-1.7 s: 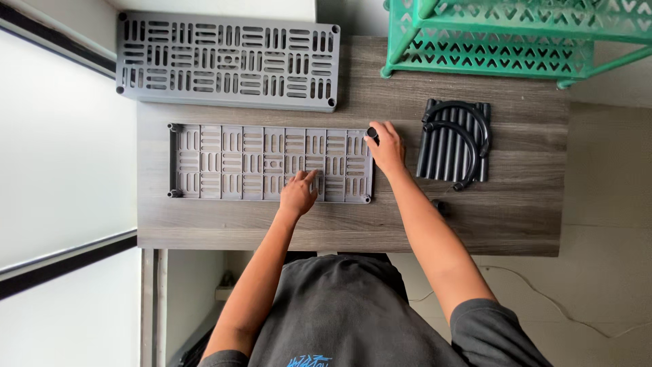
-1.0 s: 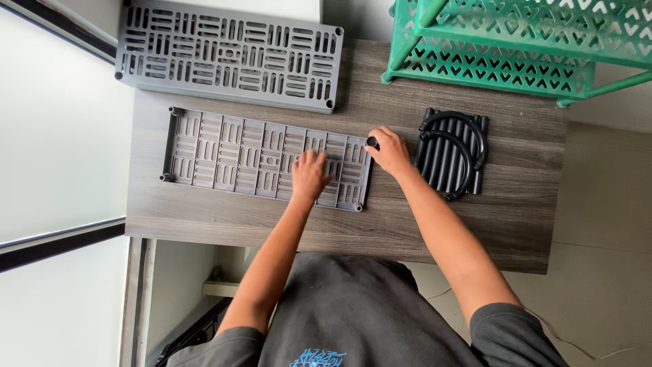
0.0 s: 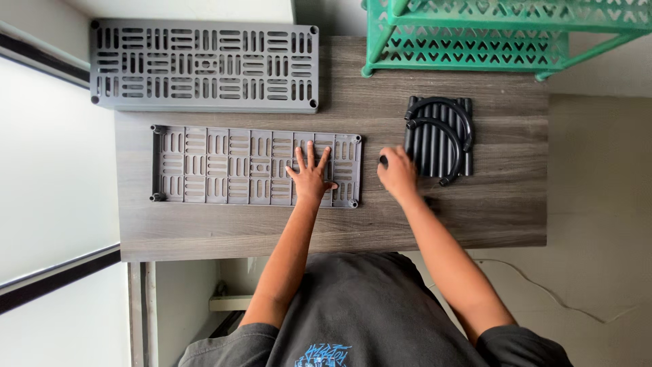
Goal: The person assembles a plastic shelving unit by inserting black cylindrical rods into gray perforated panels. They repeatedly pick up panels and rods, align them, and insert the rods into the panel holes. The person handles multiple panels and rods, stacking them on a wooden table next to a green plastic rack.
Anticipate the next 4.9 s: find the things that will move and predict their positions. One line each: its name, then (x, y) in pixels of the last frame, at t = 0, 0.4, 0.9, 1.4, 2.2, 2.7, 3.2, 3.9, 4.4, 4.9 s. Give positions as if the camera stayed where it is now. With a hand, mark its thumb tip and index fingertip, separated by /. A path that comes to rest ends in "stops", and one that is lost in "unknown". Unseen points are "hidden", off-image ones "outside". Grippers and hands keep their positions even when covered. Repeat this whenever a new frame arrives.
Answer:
short black tube connector: (383, 160) (383, 182) (392, 192) (392, 192) hidden hidden hidden hidden hidden hidden
left hand: (337, 190)/(328, 147) (332, 187)/(323, 146) (322, 187)/(312, 161) (288, 200)/(279, 180) (196, 120)/(192, 117) (197, 106)/(199, 112) (199, 106)/(196, 112) (195, 109)/(193, 116) (195, 109)/(193, 116) (208, 118)/(215, 123)
right hand: (379, 165)/(381, 156) (373, 185)/(381, 174) (392, 195)/(400, 188) (385, 208)/(401, 199) (319, 98)/(326, 94) (322, 98)/(328, 96) (322, 96)/(329, 89) (325, 89)/(329, 91) (326, 84)/(330, 91) (324, 64)/(332, 65)

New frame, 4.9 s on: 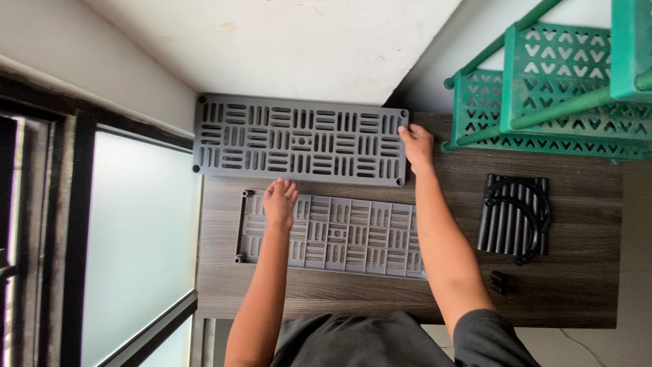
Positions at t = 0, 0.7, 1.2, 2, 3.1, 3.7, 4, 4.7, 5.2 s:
gray perforated shelf panel: (302, 140) (295, 144) (296, 141) (308, 134) (306, 137) (317, 160) (349, 229) outside (347, 284)
left hand: (279, 178)/(283, 180) (323, 183)/(318, 187) (303, 174)/(306, 177) (215, 127)/(204, 134) (206, 121)/(203, 127) (208, 142)/(212, 146) (217, 182)/(223, 175) (351, 300)/(340, 270) (354, 291)/(330, 265)
right hand: (401, 127)/(407, 125) (394, 135)/(393, 137) (396, 129)/(396, 129) (418, 125)/(420, 126) (412, 121)/(414, 123) (432, 142)/(432, 141) (480, 216)/(482, 203) (460, 357)/(463, 353) (474, 306)/(482, 297)

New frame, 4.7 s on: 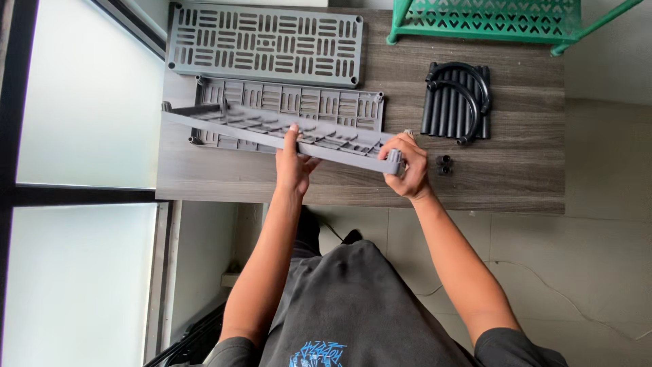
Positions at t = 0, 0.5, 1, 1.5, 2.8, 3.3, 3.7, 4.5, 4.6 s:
gray perforated shelf panel: (287, 135) (285, 113) (260, 91) (243, 84) (237, 88) (233, 83) (233, 86) (374, 133) (401, 139)
short black tube connector: hidden (410, 151) (410, 153) (391, 170) (392, 163) (387, 165) (379, 173) (287, 252) (289, 237)
left hand: (291, 128)/(289, 125) (303, 148)/(282, 130) (306, 149)/(280, 127) (309, 143)/(278, 117) (316, 143)/(281, 113) (311, 146)/(275, 117) (304, 151)/(271, 122) (321, 167)/(337, 142) (339, 159)/(349, 139)
right hand: (388, 166)/(388, 154) (421, 172)/(427, 161) (407, 159)/(414, 145) (391, 177)/(393, 159) (404, 149)/(381, 151) (393, 162)/(396, 150) (386, 170)/(384, 162) (407, 160)/(404, 148) (417, 165)/(415, 159)

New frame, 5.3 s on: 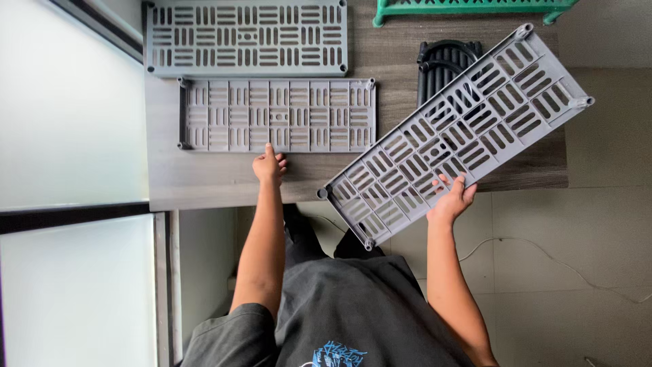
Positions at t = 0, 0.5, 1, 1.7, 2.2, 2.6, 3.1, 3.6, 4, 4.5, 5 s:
gray perforated shelf panel: (278, 116) (283, 127) (268, 93) (273, 51) (267, 40) stops
gray perforated shelf panel: (438, 151) (433, 153) (419, 139) (391, 90) (378, 86) (382, 94) (394, 124) (364, 141) (317, 128) (305, 127) (306, 125)
short black tube connector: (323, 194) (319, 185) (308, 178) (278, 85) (267, 76) (267, 79) (275, 128) (242, 155) (195, 101) (200, 96) (202, 98)
left hand: (269, 144)/(272, 153) (271, 159)/(266, 161) (259, 128)/(254, 133) (267, 86)/(265, 93) (261, 69)/(265, 81) (264, 81)/(261, 83) (272, 116)/(284, 125) (237, 142)/(252, 146) (222, 136)/(198, 124) (285, 167)/(293, 162) (281, 165)/(293, 159)
right hand: (463, 179)/(465, 170) (457, 181)/(458, 175) (445, 162)/(446, 156) (412, 123)/(418, 121) (402, 122)/(404, 121) (400, 129)/(409, 132) (411, 159)/(416, 154) (416, 154)/(416, 150) (370, 154)/(372, 152) (355, 151)/(357, 152) (363, 156)/(363, 159)

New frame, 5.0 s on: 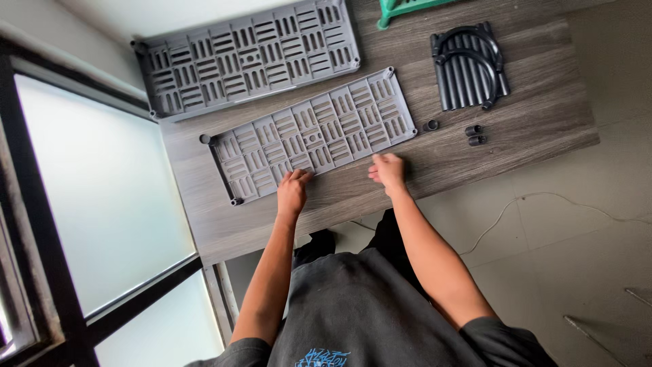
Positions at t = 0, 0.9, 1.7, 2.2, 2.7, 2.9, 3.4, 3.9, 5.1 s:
short black tube connector: (431, 125) (349, 163) (230, 210) (235, 199) (248, 191) (250, 190) (251, 188) (237, 195) (237, 195)
short black tube connector: (476, 141) (476, 141) (476, 141) (476, 141) (476, 141) (476, 141) (476, 141) (476, 141) (456, 159)
left hand: (302, 182)/(312, 174) (276, 201)/(270, 194) (238, 214)/(239, 197) (248, 206)/(239, 189) (250, 196)/(252, 191) (251, 193)/(251, 190) (251, 194)/(252, 188) (327, 171)/(326, 155) (390, 171)/(390, 151)
right hand: (378, 153)/(378, 156) (348, 167)/(347, 149) (242, 208)/(225, 201) (272, 195)/(267, 191) (272, 195)/(268, 193) (273, 195)/(269, 193) (274, 195)/(271, 192) (371, 167)/(368, 160) (461, 164)/(472, 154)

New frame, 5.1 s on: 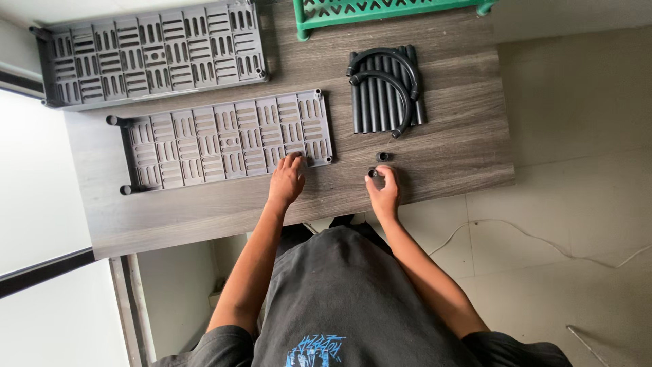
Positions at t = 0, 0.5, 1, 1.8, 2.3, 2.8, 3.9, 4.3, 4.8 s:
short black tube connector: (374, 173) (345, 162) (335, 116) (322, 81) (325, 85) (326, 82) (330, 93) stops
short black tube connector: (384, 157) (384, 157) (384, 157) hidden hidden hidden (387, 155) (381, 157) (354, 155)
left hand: (302, 178)/(303, 158) (297, 176)/(297, 161) (303, 144)/(304, 113) (310, 144)/(308, 96) (309, 144)/(308, 98) (308, 145)/(306, 98) (314, 170)/(310, 144) (311, 179)/(310, 157) (315, 180)/(313, 161)
right hand: (367, 177)/(377, 169) (342, 166)/(346, 152) (336, 124)/(338, 109) (328, 91)/(322, 81) (329, 93)/(326, 81) (323, 93)/(332, 86) (383, 162)/(389, 145) (378, 158)/(377, 144) (354, 154)/(354, 151)

